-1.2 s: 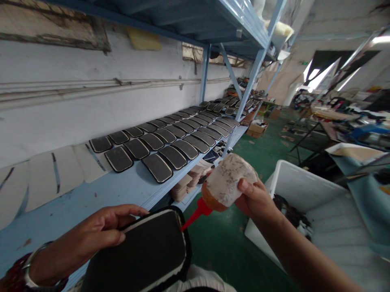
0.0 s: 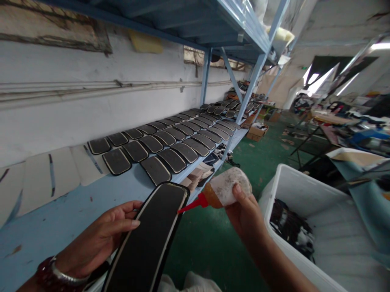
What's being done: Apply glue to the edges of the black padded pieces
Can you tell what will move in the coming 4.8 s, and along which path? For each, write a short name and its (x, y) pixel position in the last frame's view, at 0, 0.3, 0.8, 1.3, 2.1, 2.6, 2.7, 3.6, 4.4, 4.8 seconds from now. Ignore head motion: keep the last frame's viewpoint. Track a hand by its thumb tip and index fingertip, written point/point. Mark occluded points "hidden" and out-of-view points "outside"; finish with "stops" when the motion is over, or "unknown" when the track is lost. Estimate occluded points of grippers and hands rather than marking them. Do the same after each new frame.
glue bottle with red nozzle: (224, 189) (218, 203) (209, 228) (218, 212) (211, 215) (185, 220) (181, 223) (193, 230) (220, 181) (219, 188)
black padded piece with pale border: (148, 239) (145, 244) (142, 243) (141, 223) (143, 212) (134, 196) (140, 197) (153, 218) (144, 253) (139, 262)
left hand: (146, 221)/(153, 206) (147, 220)/(150, 205) (141, 214)/(144, 203) (124, 215)/(124, 205) (120, 218)/(114, 214) (126, 213)/(123, 206) (137, 213)/(134, 207) (129, 217)/(141, 202) (127, 265)/(152, 235) (114, 278)/(143, 240)
right hand: (235, 183)/(229, 175) (229, 199)/(221, 183) (224, 234)/(213, 199) (229, 218)/(222, 189) (219, 222)/(217, 194) (197, 208)/(186, 203) (193, 212)/(182, 204) (203, 211)/(184, 210) (233, 182)/(226, 162) (230, 195)/(222, 168)

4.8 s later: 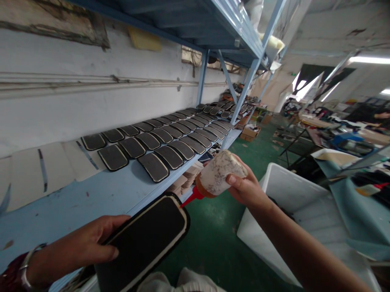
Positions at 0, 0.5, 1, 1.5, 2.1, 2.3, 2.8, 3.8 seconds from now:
glue bottle with red nozzle: (218, 174) (225, 178) (217, 189) (209, 207) (205, 219) (198, 219) (194, 179) (210, 193)
black padded piece with pale border: (145, 243) (143, 238) (140, 243) (138, 248) (139, 230) (142, 220) (162, 224) (142, 211)
left hand: (124, 255)/(147, 225) (128, 252)/(150, 225) (134, 249)/(154, 221) (137, 239)/(153, 215) (139, 218)/(143, 207) (139, 213)/(141, 203) (160, 217)/(165, 204) (137, 212)/(138, 203)
right hand: (229, 178)/(220, 158) (234, 175)/(231, 167) (227, 185)/(223, 177) (218, 206)/(214, 186) (218, 228)/(210, 197) (209, 214)/(201, 197) (199, 181)/(202, 170) (214, 186)/(211, 186)

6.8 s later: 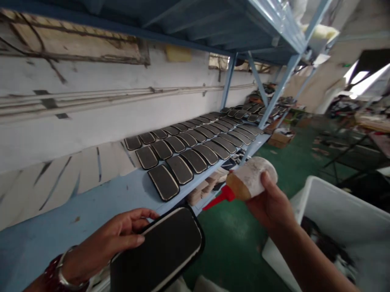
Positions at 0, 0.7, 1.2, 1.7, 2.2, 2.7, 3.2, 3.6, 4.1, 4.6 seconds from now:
glue bottle with red nozzle: (249, 180) (259, 189) (258, 193) (261, 198) (258, 188) (250, 198) (243, 219) (242, 234) (249, 216) (241, 221)
black padded piece with pale border: (158, 253) (183, 255) (182, 251) (177, 243) (181, 231) (180, 234) (175, 239) (170, 230) (170, 218) (169, 216)
left hand: (148, 238)/(161, 220) (169, 241)/(181, 226) (167, 237)/(177, 222) (165, 226)/(173, 211) (170, 220)/(176, 203) (178, 215)/(179, 201) (175, 212)/(176, 199) (164, 209)/(167, 198) (152, 213)/(153, 201) (150, 216)/(151, 204)
right hand: (264, 172)/(252, 164) (274, 184)/(258, 173) (273, 187)/(256, 175) (277, 192)/(258, 180) (269, 182)/(262, 176) (260, 193)/(252, 186) (258, 223)/(245, 197) (261, 248)/(244, 207) (263, 226)/(252, 192) (252, 230)/(246, 197)

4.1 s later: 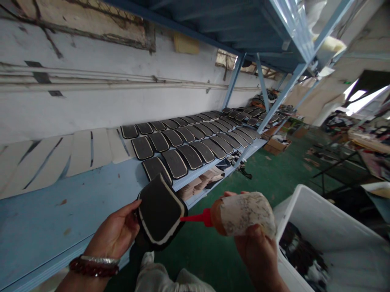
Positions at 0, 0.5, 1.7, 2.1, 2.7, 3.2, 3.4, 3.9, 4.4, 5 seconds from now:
glue bottle with red nozzle: (240, 215) (231, 219) (194, 224) (214, 224) (222, 218) (252, 176) (248, 179) (250, 185) (244, 199) (242, 221)
black padded piece with pale border: (160, 210) (159, 208) (173, 192) (183, 197) (181, 196) (174, 228) (171, 229) (167, 232) (168, 237) (166, 240)
left hand: (142, 203)/(144, 191) (139, 206)/(142, 195) (181, 208)/(186, 200) (144, 212)/(144, 200) (180, 200)/(184, 189) (164, 235)/(178, 215) (159, 236)/(173, 217) (159, 237)/(174, 216) (163, 233)/(177, 213) (169, 221)/(179, 206)
right hand: (253, 225)/(245, 191) (241, 228)/(238, 196) (207, 215)/(194, 206) (228, 210)/(208, 201) (234, 206)/(220, 197) (265, 175)/(258, 162) (260, 181)/(255, 164) (261, 183)/(260, 173) (257, 199)/(252, 186) (258, 231)/(246, 198)

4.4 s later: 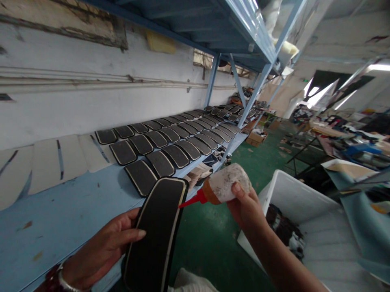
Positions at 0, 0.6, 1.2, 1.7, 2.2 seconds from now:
glue bottle with red nozzle: (224, 185) (223, 205) (221, 214) (206, 176) (206, 190)
black padded piece with pale border: (156, 234) (155, 237) (153, 215) (173, 218) (165, 217)
left hand: (151, 231)/(164, 210) (156, 219)/(166, 203) (150, 201)/(153, 192) (172, 210)/(173, 195) (161, 211)/(166, 200)
right hand: (234, 183)/(230, 173) (235, 209)/(226, 184) (234, 226)/(222, 194) (213, 173)/(214, 165) (212, 193)/(210, 174)

